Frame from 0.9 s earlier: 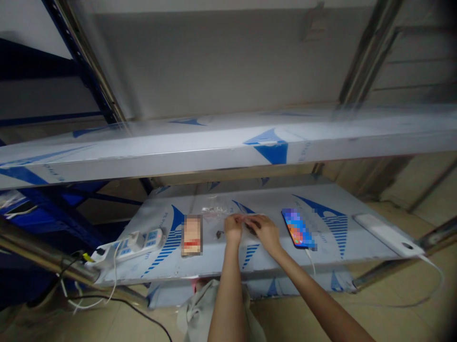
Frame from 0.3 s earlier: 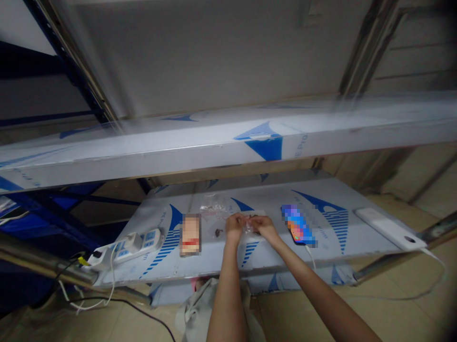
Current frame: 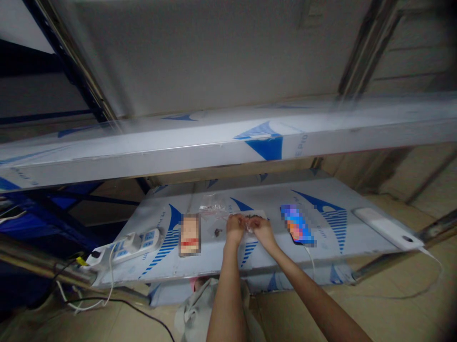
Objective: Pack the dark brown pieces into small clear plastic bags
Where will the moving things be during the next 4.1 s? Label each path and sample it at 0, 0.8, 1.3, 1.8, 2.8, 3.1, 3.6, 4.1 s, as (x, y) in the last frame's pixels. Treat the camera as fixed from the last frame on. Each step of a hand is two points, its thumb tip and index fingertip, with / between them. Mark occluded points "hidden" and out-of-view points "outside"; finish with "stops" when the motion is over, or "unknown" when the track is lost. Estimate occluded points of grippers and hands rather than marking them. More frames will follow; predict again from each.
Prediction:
small clear plastic bag: (247, 224) (250, 218) (249, 213) (250, 220) (248, 218) (249, 225) (247, 229) (240, 230)
left hand: (245, 219)/(247, 222) (251, 216)/(248, 215) (250, 213)/(246, 209) (248, 220)/(248, 216) (242, 219)/(243, 219) (245, 229)/(246, 229) (250, 234)/(249, 236) (240, 232)/(242, 236)
right hand: (252, 221)/(248, 223) (256, 214)/(253, 211) (257, 214)/(257, 213) (257, 215)/(256, 216) (256, 217)/(253, 215) (253, 227)/(252, 227) (252, 232)/(252, 232) (243, 231)/(244, 233)

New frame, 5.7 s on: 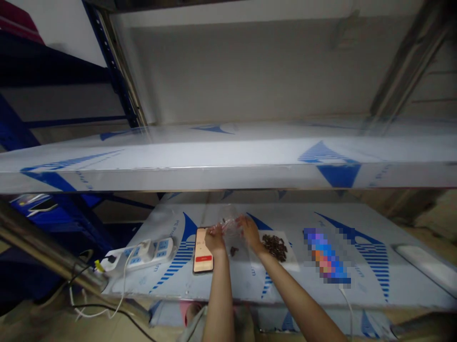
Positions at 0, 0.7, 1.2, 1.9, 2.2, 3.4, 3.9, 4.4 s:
small clear plastic bag: (231, 229) (265, 251) (274, 252) (271, 252) (272, 252) (266, 231) stops
left hand: (217, 225)/(217, 228) (260, 245)/(247, 238) (272, 252)/(272, 256) (271, 252)/(269, 251) (271, 252)/(272, 251) (263, 226)/(261, 225) (260, 224)/(259, 218) (261, 228)/(258, 221)
right hand: (238, 220)/(233, 224) (271, 247)/(267, 247) (276, 246)/(271, 252) (274, 249)/(270, 248) (276, 248)/(273, 249) (282, 228)/(274, 225) (277, 233)/(272, 232) (276, 234)/(272, 233)

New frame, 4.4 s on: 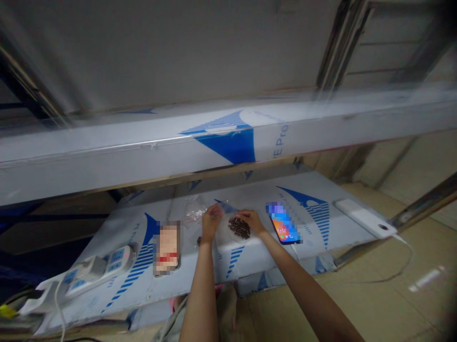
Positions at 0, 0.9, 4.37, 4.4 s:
small clear plastic bag: (227, 213) (231, 231) hidden hidden
small clear plastic bag: (199, 241) (199, 241) (223, 233) (223, 233)
left hand: (223, 213)/(222, 206) (225, 240)/(226, 238) (222, 234)/(224, 232) (224, 235)/(225, 233)
right hand: (238, 215)/(236, 215) (239, 231)/(238, 233) unknown

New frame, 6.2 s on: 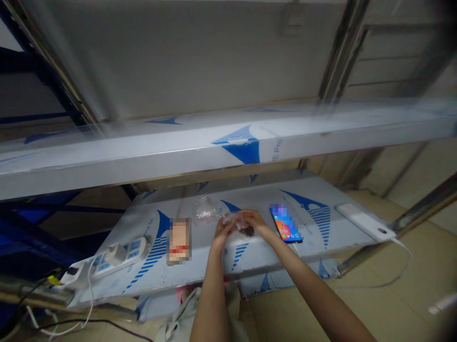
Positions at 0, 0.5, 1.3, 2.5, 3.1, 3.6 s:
small clear plastic bag: (233, 220) (238, 212) (242, 221) (233, 234) (196, 214) (192, 218)
left hand: (234, 219)/(230, 214) (235, 213)/(233, 209) (238, 222)/(239, 220) (232, 236)/(233, 238) (199, 225)/(202, 226) (204, 235)/(205, 237)
right hand: (243, 216)/(239, 215) (248, 212)/(245, 213) (248, 218)/(247, 219) (235, 235)/(236, 236) (200, 209)/(205, 216) (215, 235)/(214, 235)

